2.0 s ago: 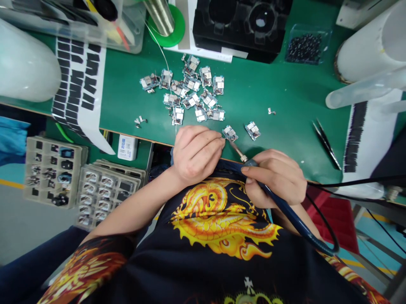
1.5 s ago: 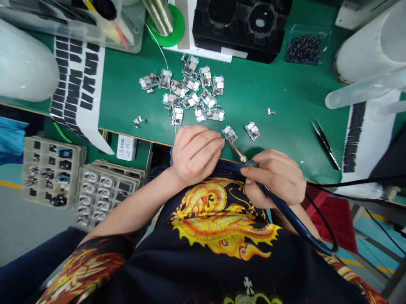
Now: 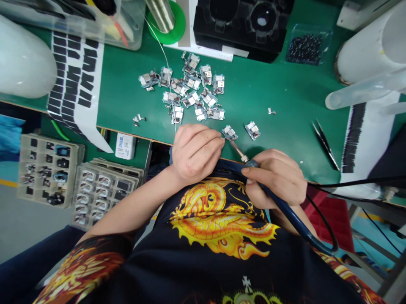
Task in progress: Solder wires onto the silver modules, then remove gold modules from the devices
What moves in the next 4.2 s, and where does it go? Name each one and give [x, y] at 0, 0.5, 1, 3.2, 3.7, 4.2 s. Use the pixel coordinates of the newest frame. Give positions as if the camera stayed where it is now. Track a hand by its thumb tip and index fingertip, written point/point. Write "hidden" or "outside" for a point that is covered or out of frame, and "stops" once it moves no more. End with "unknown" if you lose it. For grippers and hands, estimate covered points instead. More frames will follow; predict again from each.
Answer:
blue soldering iron: [268, 187] [268, 186] [271, 187] [275, 189] [260, 184] [257, 183]
solder wire: [175, 126] [176, 126] [176, 127] [170, 128] [184, 126] [186, 127]
left hand: [219, 147]/[228, 142] [219, 147]/[228, 142] [219, 147]/[228, 143] [209, 153]/[209, 158] [213, 150]/[215, 154] [213, 150]/[215, 154]
right hand: [248, 174]/[243, 175] [247, 175]/[242, 175] [250, 174]/[245, 176] [251, 176]/[251, 175] [242, 173]/[237, 175] [239, 170]/[235, 171]

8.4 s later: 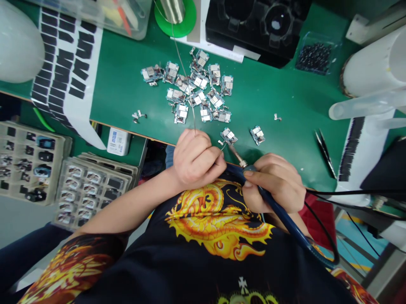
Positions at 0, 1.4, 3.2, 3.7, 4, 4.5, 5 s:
blue soldering iron: [265, 191] [372, 128] hidden [267, 195] [268, 192] stops
right hand: [247, 176]/[245, 179] [371, 122]/outside unknown

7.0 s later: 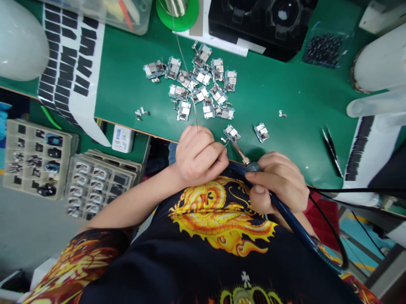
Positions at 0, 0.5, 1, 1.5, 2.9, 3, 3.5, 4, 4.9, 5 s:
blue soldering iron: [270, 189] [272, 190] [272, 190] [333, 175] [318, 154] [317, 152] [321, 152] [316, 152] [313, 149] [311, 148]
solder wire: [197, 123] [197, 123] [196, 124] [177, 107] stops
silver module: [232, 133] [232, 133] [232, 133] [232, 133] [254, 154] [265, 163] [272, 169] [270, 168] [264, 166] [263, 165]
left hand: [221, 150]/[224, 153] [222, 149]/[225, 153] [221, 151]/[226, 153] [191, 160]/[194, 157] [249, 167]/[235, 174] [255, 176]/[243, 183] [259, 184]/[243, 186] [260, 182]/[237, 185] [257, 179]/[236, 181] [257, 178]/[237, 180]
right hand: [254, 183]/[246, 180] [255, 186]/[249, 182] [258, 187]/[251, 183] [320, 165]/[321, 136] unknown

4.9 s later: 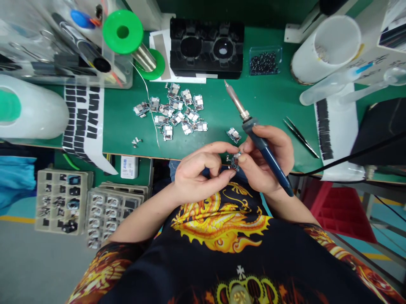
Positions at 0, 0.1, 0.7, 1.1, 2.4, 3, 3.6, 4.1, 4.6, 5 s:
blue soldering iron: [257, 139] [256, 138] [284, 136] [284, 137] [270, 143] [275, 170] [274, 178] [273, 177] [272, 179] [267, 179]
solder wire: [155, 132] [155, 132] [155, 132] [155, 132] [155, 132] [155, 132] [191, 132] [191, 133] stops
silver module: [233, 161] [233, 161] [215, 113] [210, 110] stops
left hand: [232, 173]/[212, 177] [232, 173]/[213, 177] [215, 126]/[217, 130] [240, 146]/[237, 142] [176, 177]/[183, 172] [197, 176]/[197, 177] [220, 154]/[222, 153] [218, 155]/[223, 154] stops
right hand: [235, 159]/[253, 130] [235, 158]/[252, 130] [262, 139]/[279, 114] [261, 140]/[278, 115] [251, 146]/[263, 123] [253, 163]/[256, 162] [256, 172]/[255, 175] [255, 172]/[253, 175] [254, 173]/[253, 176] [249, 171]/[247, 176]

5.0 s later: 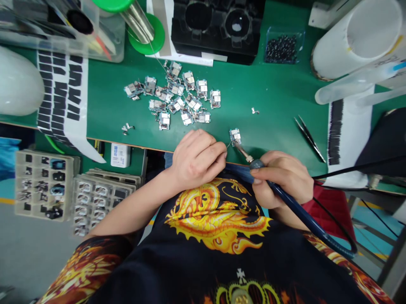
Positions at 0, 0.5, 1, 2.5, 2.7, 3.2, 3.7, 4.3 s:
blue soldering iron: [275, 183] [272, 182] [271, 182] [273, 182] [272, 181] [274, 183] [305, 169] [328, 151]
solder wire: [193, 127] [194, 126] [194, 126] [193, 126] [194, 126] [194, 126] [152, 79] [152, 79]
left hand: [221, 154]/[226, 151] [223, 153]/[226, 152] [223, 152]/[226, 151] [221, 153]/[226, 152] [221, 153]/[226, 152] [221, 152]/[225, 151] [204, 164]/[208, 160] [251, 112]/[249, 111]
right hand: [254, 172]/[252, 179] [253, 170]/[249, 175] [253, 171]/[250, 176] [254, 170]/[251, 175] [252, 170]/[251, 174] [254, 171]/[252, 176] [285, 158]/[282, 155] [310, 139]/[316, 128]

